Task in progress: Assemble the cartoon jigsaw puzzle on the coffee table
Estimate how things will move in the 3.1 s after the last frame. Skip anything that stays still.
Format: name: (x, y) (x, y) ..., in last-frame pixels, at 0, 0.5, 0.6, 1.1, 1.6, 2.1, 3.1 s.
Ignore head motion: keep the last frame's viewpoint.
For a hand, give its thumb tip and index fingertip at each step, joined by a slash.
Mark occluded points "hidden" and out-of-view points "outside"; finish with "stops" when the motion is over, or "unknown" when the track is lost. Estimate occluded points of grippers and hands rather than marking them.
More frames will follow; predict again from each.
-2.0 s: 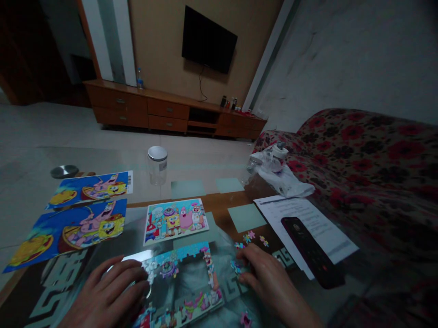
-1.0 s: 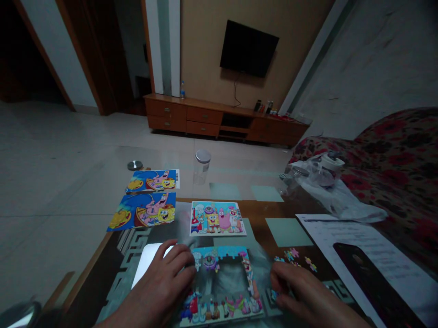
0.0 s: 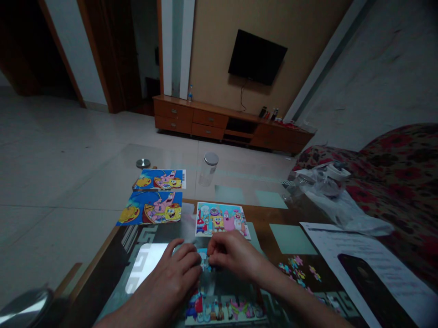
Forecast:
left hand: (193, 271)/(204, 276) (193, 271)/(205, 276) (193, 272)/(204, 277) (196, 279)/(210, 270) (193, 292)/(211, 272) (195, 292)/(212, 273) (194, 276)/(199, 267)
right hand: (213, 262)/(207, 261) (211, 259)/(207, 260) (211, 259)/(206, 260) (223, 259)/(218, 260) (228, 261)/(224, 262) (240, 266)/(236, 272) (252, 261)/(249, 268)

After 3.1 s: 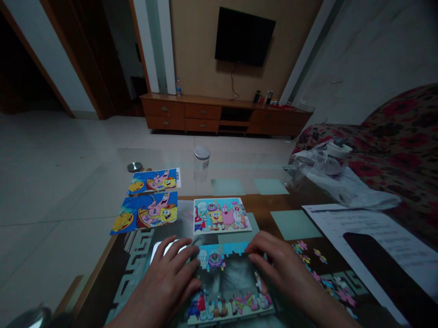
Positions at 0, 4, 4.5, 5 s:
left hand: (195, 275)/(199, 266) (200, 285)/(203, 270) unknown
right hand: (253, 254)/(251, 261) (333, 289)/(323, 284) (342, 271)/(333, 271) (323, 258)/(321, 260)

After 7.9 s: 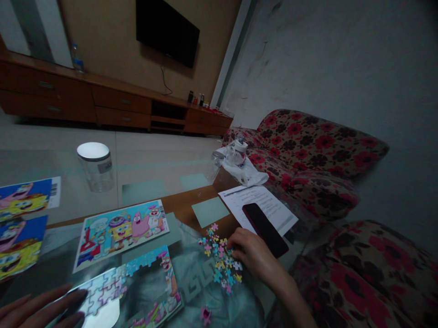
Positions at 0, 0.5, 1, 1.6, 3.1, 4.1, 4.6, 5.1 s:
yellow and blue jigsaw piece: hidden hidden (221, 242) (155, 248) (127, 277) hidden hidden hidden
right hand: (240, 253)/(228, 253) (240, 250)/(233, 249) (223, 241)/(219, 246) (159, 249)/(151, 247) (138, 265)/(133, 273) (259, 234)/(255, 235) (251, 268)/(244, 269) (238, 274)/(238, 276)

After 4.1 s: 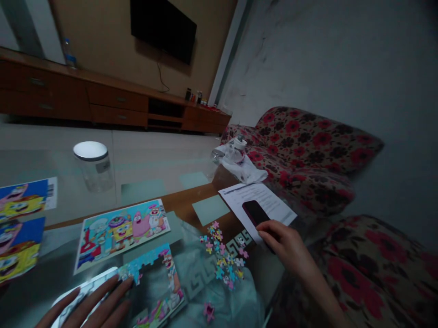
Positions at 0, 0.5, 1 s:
right hand: (260, 230)/(256, 232) (253, 264)/(245, 265) (240, 270)/(239, 272)

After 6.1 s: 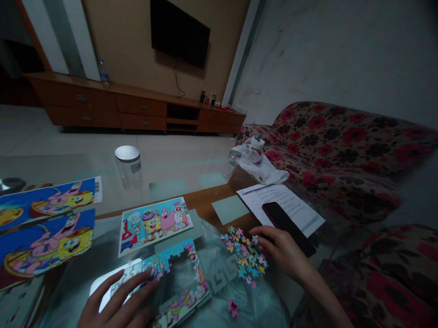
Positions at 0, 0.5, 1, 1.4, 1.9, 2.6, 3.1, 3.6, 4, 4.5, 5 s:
pink and white jigsaw piece: (254, 240) (237, 243) (213, 249) (191, 249) (192, 252) (192, 252) (192, 252) (192, 250) (190, 257) (188, 265) (184, 271)
right hand: (258, 238)/(249, 236) (240, 241)/(234, 242) (217, 246)/(209, 251) (197, 246)/(192, 250) (195, 250)/(187, 254) (196, 250)/(190, 254) (196, 246)/(188, 251) (197, 244)/(191, 251) (193, 253)/(187, 257) (186, 258)/(182, 265) (186, 266)/(191, 262)

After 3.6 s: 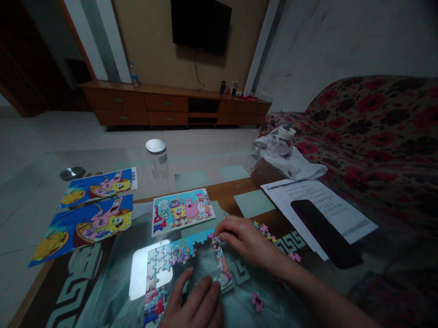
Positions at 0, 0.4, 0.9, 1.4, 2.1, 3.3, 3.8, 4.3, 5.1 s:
pink and white jigsaw piece: (216, 241) (214, 247) (212, 254) (208, 259) (203, 258) hidden hidden hidden hidden
left hand: (219, 310)/(221, 307) (222, 306)/(221, 294) (227, 314)/(219, 287) (222, 308)/(217, 292) (218, 301)/(214, 288) (202, 254)/(209, 256) stops
right hand: (220, 235)/(214, 241) (216, 243)/(211, 247) (210, 247)/(206, 253) (210, 255)/(214, 252) (210, 250)/(202, 259) (228, 247)/(228, 254) stops

